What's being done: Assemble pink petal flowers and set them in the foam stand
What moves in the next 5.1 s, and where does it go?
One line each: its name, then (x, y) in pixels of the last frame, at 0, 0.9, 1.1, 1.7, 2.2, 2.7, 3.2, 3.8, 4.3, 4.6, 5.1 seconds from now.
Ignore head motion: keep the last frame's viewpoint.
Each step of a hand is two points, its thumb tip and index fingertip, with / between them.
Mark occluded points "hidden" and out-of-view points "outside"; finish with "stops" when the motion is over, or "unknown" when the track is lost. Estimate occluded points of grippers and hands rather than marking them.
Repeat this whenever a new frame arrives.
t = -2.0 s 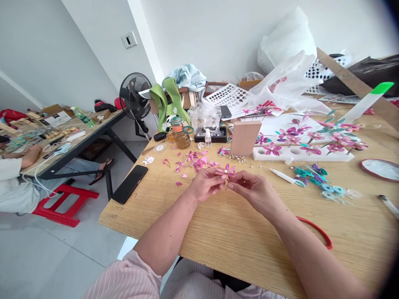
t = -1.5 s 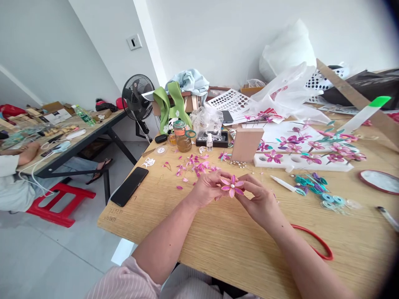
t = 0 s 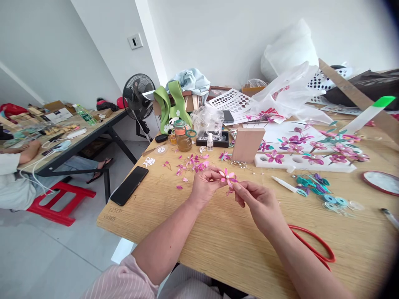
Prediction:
right hand: (233, 185)/(232, 196) (232, 184)/(235, 195) (232, 185)/(237, 197) (232, 186)/(240, 198) (232, 186)/(235, 196) (232, 188)/(235, 196) (235, 183)/(234, 186) (229, 188)/(225, 191) (236, 186)/(235, 186) (235, 189)/(231, 183) (236, 188)/(231, 184)

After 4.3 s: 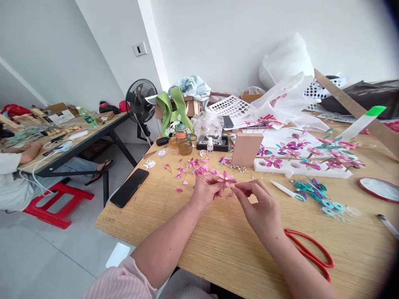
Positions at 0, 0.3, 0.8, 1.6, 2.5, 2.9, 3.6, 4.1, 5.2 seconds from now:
pink petal flower with pearl center: (226, 179) (227, 180) (228, 182) (226, 180) (239, 180) (246, 177) (277, 163) (302, 155) (299, 162)
left hand: (231, 183)/(226, 185) (233, 184)/(227, 186) (232, 184)/(228, 186) (231, 182)/(225, 185) (230, 183)/(234, 182) (237, 191)/(237, 194) (238, 188)/(237, 188) (237, 189)/(239, 193) (237, 190)/(239, 197)
right hand: (235, 189)/(235, 190) (234, 192)/(231, 185) (235, 192)/(230, 187) (240, 190)/(242, 182) (233, 189)/(231, 191) (237, 186)/(237, 188) (263, 171)/(264, 173) (292, 158)/(294, 160) (294, 162)/(293, 169)

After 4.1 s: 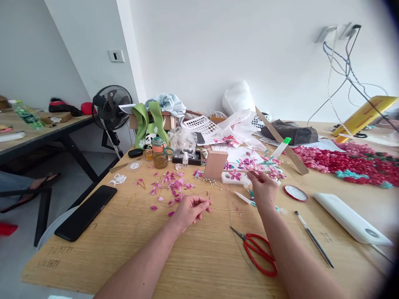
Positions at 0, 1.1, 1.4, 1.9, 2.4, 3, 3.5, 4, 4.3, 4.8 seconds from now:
right hand: (248, 172)/(249, 174) (249, 175)/(249, 181) stops

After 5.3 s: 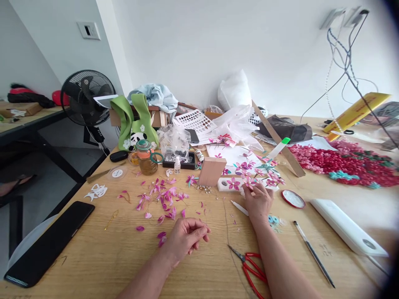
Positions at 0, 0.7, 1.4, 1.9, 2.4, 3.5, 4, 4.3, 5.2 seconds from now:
left hand: (209, 228)/(209, 234) (227, 214)/(228, 210) (252, 188)/(263, 178) (249, 185)/(263, 182) (249, 185)/(264, 184) (249, 185)/(261, 182) (247, 184)/(260, 182) (248, 185)/(260, 183) (255, 189)/(269, 180)
right hand: (245, 184)/(244, 188) (262, 191)/(257, 181) (254, 187)/(255, 181) (254, 187)/(254, 182) (254, 187)/(253, 183) (255, 187)/(254, 181) (260, 187)/(255, 181) (258, 187)/(254, 181) (263, 187)/(259, 180)

